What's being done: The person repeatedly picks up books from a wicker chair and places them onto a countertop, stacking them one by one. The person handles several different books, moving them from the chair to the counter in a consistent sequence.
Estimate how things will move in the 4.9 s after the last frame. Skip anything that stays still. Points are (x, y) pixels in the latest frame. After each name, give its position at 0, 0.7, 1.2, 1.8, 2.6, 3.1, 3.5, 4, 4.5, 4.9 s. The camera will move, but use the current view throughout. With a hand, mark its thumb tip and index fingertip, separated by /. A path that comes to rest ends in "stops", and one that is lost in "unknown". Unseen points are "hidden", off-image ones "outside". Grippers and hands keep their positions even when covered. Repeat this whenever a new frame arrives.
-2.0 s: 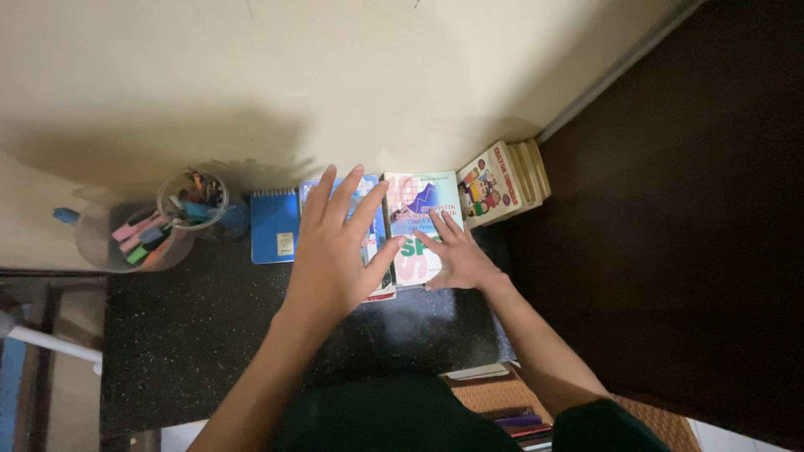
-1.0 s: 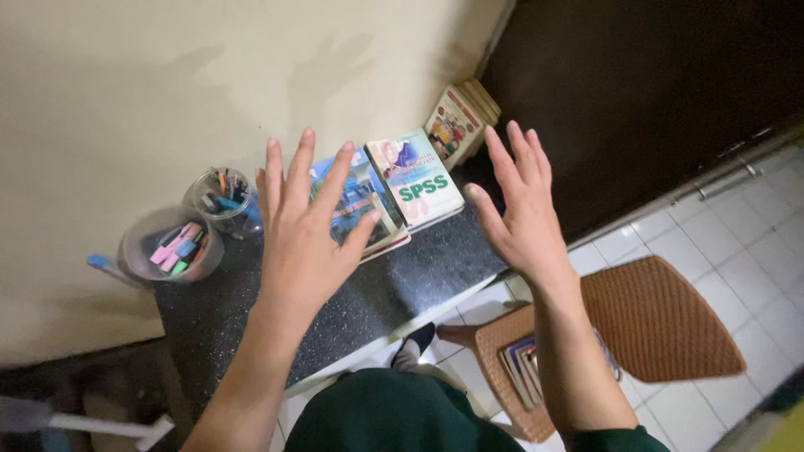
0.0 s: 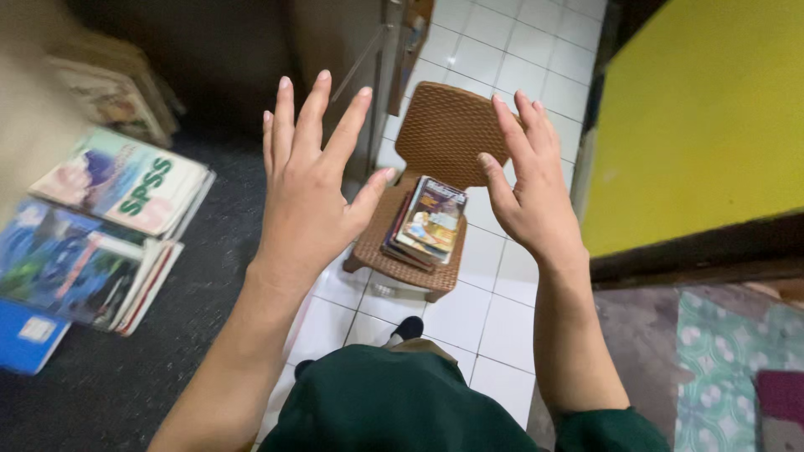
purple Hidayah magazine bundle: (431, 220) (431, 220) (443, 231) (433, 232) (223, 256) (121, 319) (151, 310) (159, 309) (117, 309) (96, 310)
left hand: (390, 176)/(368, 96) (447, 171)/(438, 138) (443, 231)/(433, 203) (433, 214)/(427, 197) (215, 270)/(201, 253) (111, 336)/(91, 325) (137, 343)/(110, 336) (129, 345)/(107, 337) (78, 343)/(57, 326) (22, 336)/outside
right hand: (483, 159)/(497, 102) (469, 191)/(481, 170) (449, 233)/(458, 199) (449, 215)/(456, 206) (235, 248)/(219, 231) (118, 311)/(80, 307) (135, 312)/(111, 276) (165, 302)/(155, 289) (120, 302)/(94, 291) (70, 291)/(45, 280)

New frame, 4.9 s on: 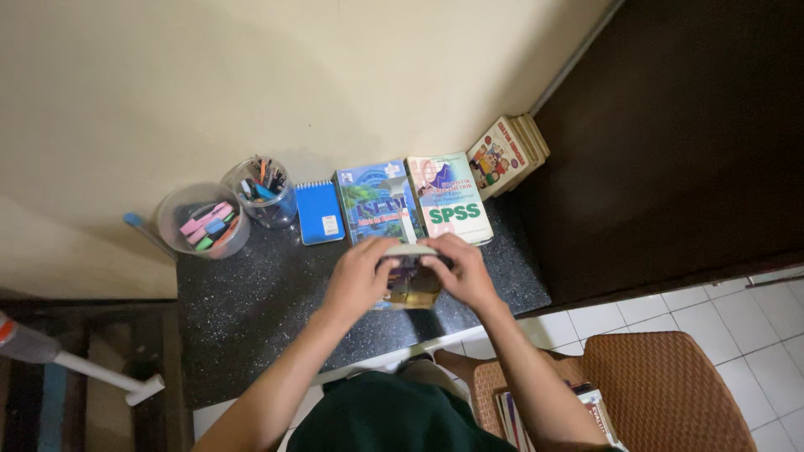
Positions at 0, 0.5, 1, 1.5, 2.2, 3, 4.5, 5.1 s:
purple Hidayah magazine bundle: (411, 275) (371, 240) (363, 230) (356, 226) (353, 225) (349, 226) (382, 239) (382, 239)
left hand: (394, 263)/(398, 244) (363, 268)/(343, 214) (349, 279)/(348, 240) (350, 277)/(343, 234) (353, 287)/(346, 237) (351, 273)/(343, 236) (674, 447)/(722, 393) outside
right hand: (425, 260)/(423, 243) (380, 198)/(379, 189) (383, 279)/(361, 219) (378, 275)/(363, 224) (381, 286)/(365, 237) (364, 278)/(364, 233) outside outside

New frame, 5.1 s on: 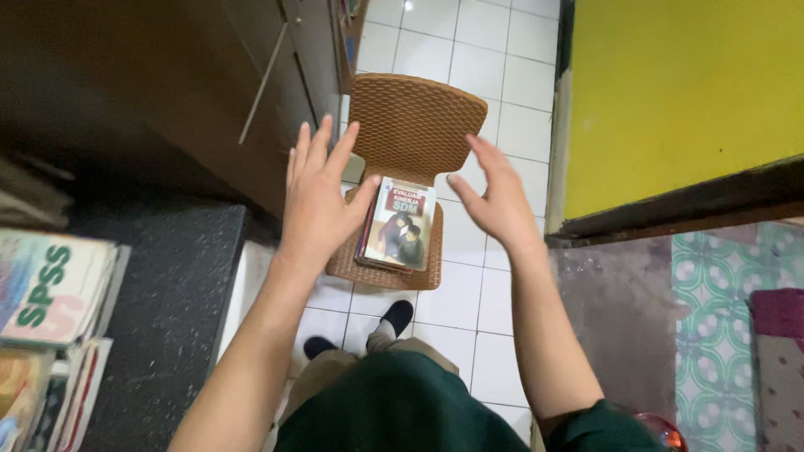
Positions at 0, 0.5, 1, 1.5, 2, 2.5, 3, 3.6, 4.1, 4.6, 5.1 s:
Evaluasi Kinerja SDM book bundle: (401, 223) (401, 223) (416, 216) (416, 222) (410, 210) (402, 216) (330, 220) (41, 405) outside (18, 448) (76, 431)
left hand: (375, 182)/(353, 124) (404, 175)/(394, 153) (414, 201)/(397, 181) (411, 206)/(404, 194) (403, 189)/(392, 178) (399, 206)/(397, 191) (323, 229)/(314, 200) (60, 409)/(14, 393) outside outside (91, 449)/outside
right hand: (453, 178)/(470, 136) (433, 197)/(441, 177) (426, 207)/(443, 180) (432, 198)/(436, 196) (426, 198)/(437, 181) (423, 216)/(425, 193) (351, 221)/(334, 197) (78, 396)/(28, 371) outside (39, 430)/outside (92, 432)/(61, 406)

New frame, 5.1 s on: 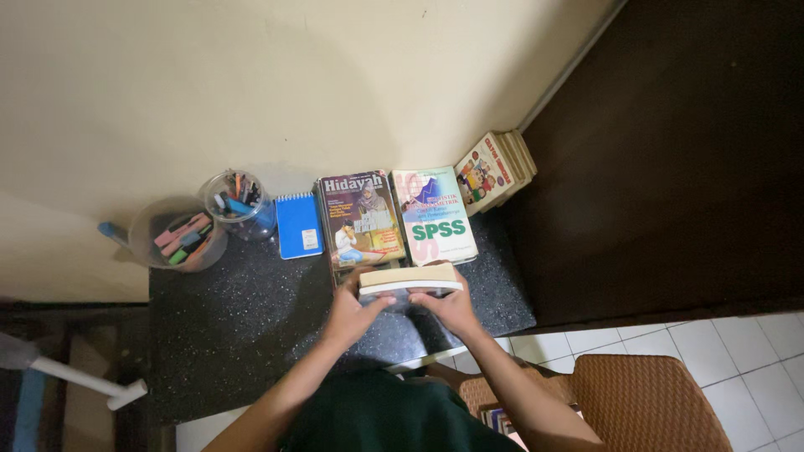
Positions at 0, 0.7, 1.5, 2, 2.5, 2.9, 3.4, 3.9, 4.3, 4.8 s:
Evaluasi Kinerja SDM book bundle: (408, 289) (406, 277) (426, 240) (414, 228) (413, 220) (409, 218) (411, 212) (513, 259) stops
left hand: (393, 300)/(378, 269) (396, 286)/(392, 262) (387, 223)/(369, 181) (374, 216)/(359, 179) (384, 216)/(373, 180) (381, 219)/(370, 183) (371, 216)/(358, 178) (361, 209)/(337, 150) (416, 238)/(401, 168) (559, 313)/(574, 241)
right hand: (410, 298)/(421, 273) (421, 286)/(421, 256) (441, 210)/(439, 193) (410, 183)/(410, 170) (422, 284)/(405, 216) (421, 276)/(403, 221) (415, 273)/(408, 217) (401, 227)/(414, 174) (456, 238)/(484, 177) (618, 337)/(678, 292)

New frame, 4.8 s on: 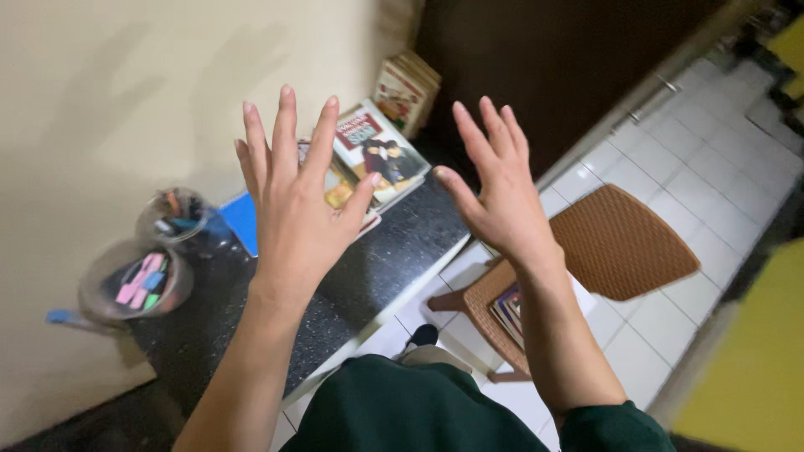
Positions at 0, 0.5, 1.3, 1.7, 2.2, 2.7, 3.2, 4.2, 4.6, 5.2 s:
pink and white book bundle: (580, 301) (580, 301) (580, 301) (580, 301) (559, 318) (554, 321) (552, 325) (579, 248) (457, 247) (330, 268)
left hand: (374, 183)/(334, 106) (580, 229)/(592, 152) (645, 260)/(658, 217) (587, 269)/(591, 243) (560, 302)/(559, 272) (550, 305)/(545, 277) (550, 299)/(545, 288) (562, 250)/(560, 225) (453, 248)/(440, 221) (328, 277)/(308, 258)
right hand: (438, 176)/(458, 107) (677, 251)/(734, 204) (688, 291)/(723, 270) (607, 299)/(624, 290) (572, 313)/(593, 303) (575, 311)/(593, 305) (574, 312)/(588, 307) (600, 258)/(602, 233) (485, 245)/(473, 216) (359, 259)/(336, 239)

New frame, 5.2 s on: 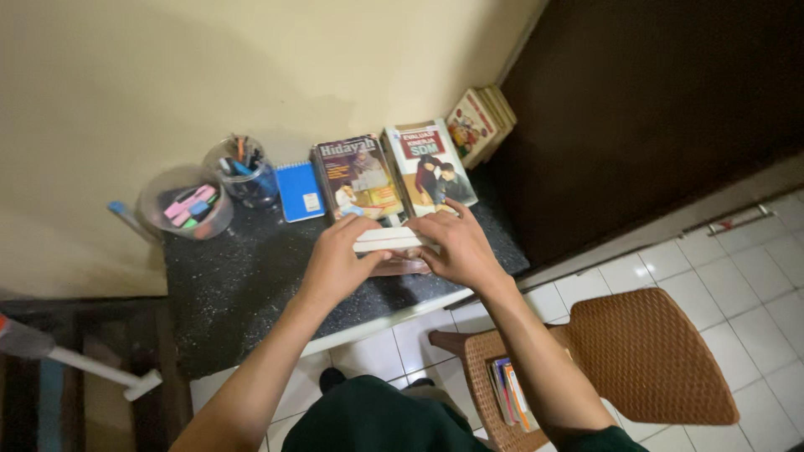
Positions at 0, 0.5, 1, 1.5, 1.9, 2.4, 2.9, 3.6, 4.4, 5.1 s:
pink and white book bundle: (393, 249) (376, 254) (358, 244) (353, 220) (334, 183) (331, 190) (328, 180) (326, 177) (362, 177) (362, 177)
left hand: (388, 256)/(377, 230) (364, 259)/(350, 236) (339, 251)/(320, 231) (333, 214)/(330, 189) (300, 140)/(302, 120) (318, 182)/(306, 136) (300, 213)/(318, 169) (305, 223)/(316, 170) (347, 151)/(327, 88) (557, 243)/(588, 181)
right hand: (420, 252)/(408, 224) (392, 255)/(388, 225) (376, 242)/(385, 219) (360, 209)/(356, 186) (331, 138)/(327, 116) (315, 120)/(320, 110) (344, 214)/(316, 154) (350, 221)/(329, 156) (410, 150)/(426, 104) (623, 278)/(680, 243)

